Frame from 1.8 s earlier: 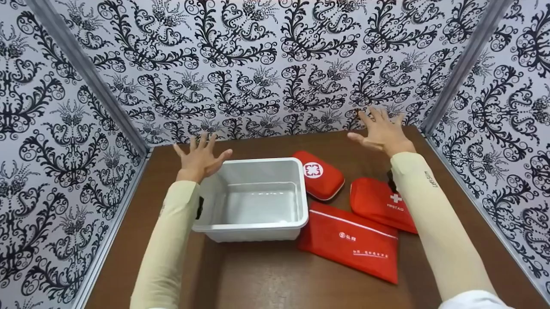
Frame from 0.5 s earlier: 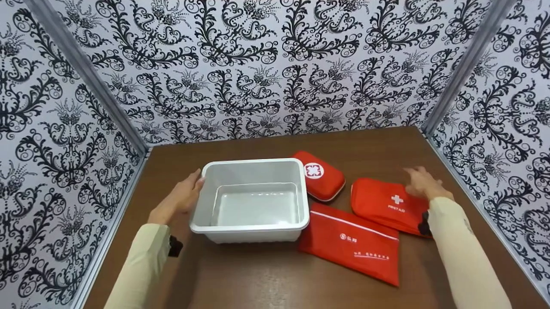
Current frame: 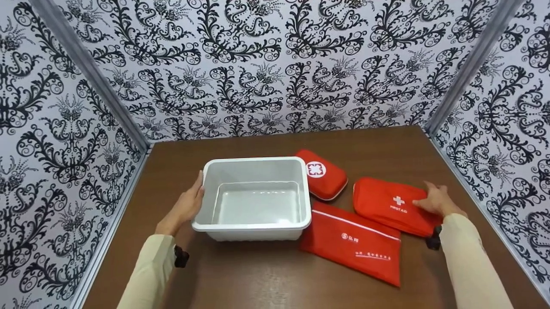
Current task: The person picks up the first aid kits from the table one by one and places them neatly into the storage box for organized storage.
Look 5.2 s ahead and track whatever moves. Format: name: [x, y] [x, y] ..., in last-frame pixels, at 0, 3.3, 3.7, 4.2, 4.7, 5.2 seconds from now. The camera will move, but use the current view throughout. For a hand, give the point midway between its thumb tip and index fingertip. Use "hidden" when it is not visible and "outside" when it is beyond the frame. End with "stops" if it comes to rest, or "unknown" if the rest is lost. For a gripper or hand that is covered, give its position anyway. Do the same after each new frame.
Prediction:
red zippered first aid bag with white cross: [396, 207] hidden [364, 177] [341, 182] [322, 186] [301, 187]

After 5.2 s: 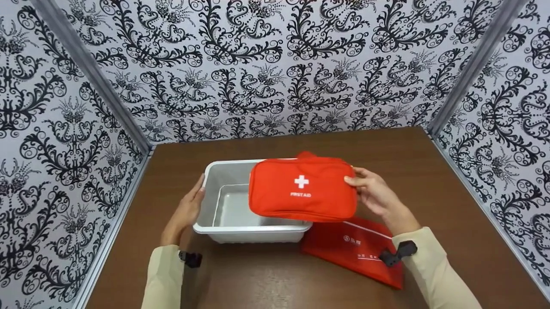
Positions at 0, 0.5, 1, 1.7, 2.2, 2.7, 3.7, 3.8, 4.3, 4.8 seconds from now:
red zippered first aid bag with white cross: [302, 189] [289, 191] [277, 192] [262, 194] [257, 196] [250, 199] [252, 200] stops
right hand: [348, 177] [334, 178] [319, 178] [301, 179] [294, 180] [285, 184] [284, 189] [286, 189] [286, 196] [286, 203]

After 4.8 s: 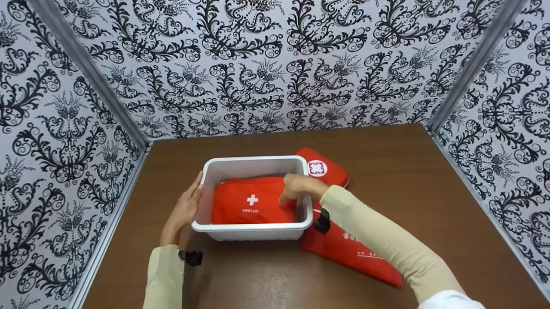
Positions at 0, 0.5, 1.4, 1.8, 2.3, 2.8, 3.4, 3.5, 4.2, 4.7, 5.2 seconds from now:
right hand: [286, 201] [281, 200] [279, 202] [279, 194] [282, 189] [303, 190] [332, 200] [338, 202] [372, 220] [392, 226] [396, 234]

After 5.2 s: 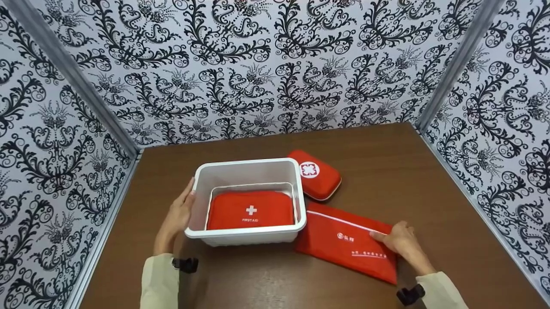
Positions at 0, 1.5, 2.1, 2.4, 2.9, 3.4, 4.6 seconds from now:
flat red pouch with white stripe: [347, 241] [343, 236] [344, 231] [346, 228] [355, 220] [364, 206] [354, 187]
right hand: [389, 232] [379, 226] [376, 221] [378, 217] [387, 212] [400, 203] [398, 190]

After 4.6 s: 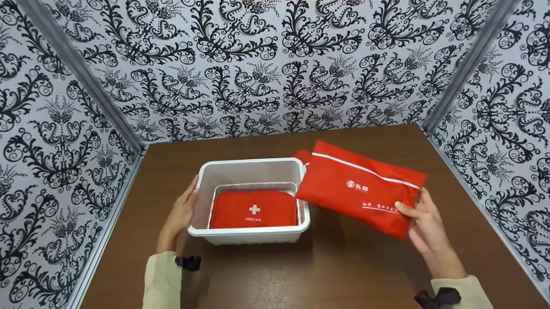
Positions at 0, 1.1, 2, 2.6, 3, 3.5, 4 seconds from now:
flat red pouch with white stripe: [360, 190] [326, 193] [289, 196] [269, 198] [259, 200] [253, 201] [249, 202]
right hand: [404, 193] [367, 191] [326, 188] [305, 182] [292, 185] [280, 186] [273, 189]

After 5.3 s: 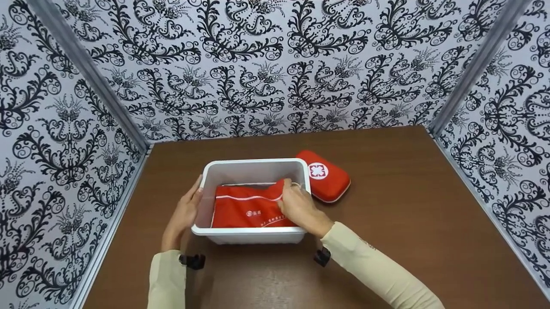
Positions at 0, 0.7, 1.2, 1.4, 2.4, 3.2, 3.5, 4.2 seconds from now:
right hand: [284, 192] [281, 198] [295, 187] [305, 183] [339, 181] [341, 186] [341, 185] [334, 191]

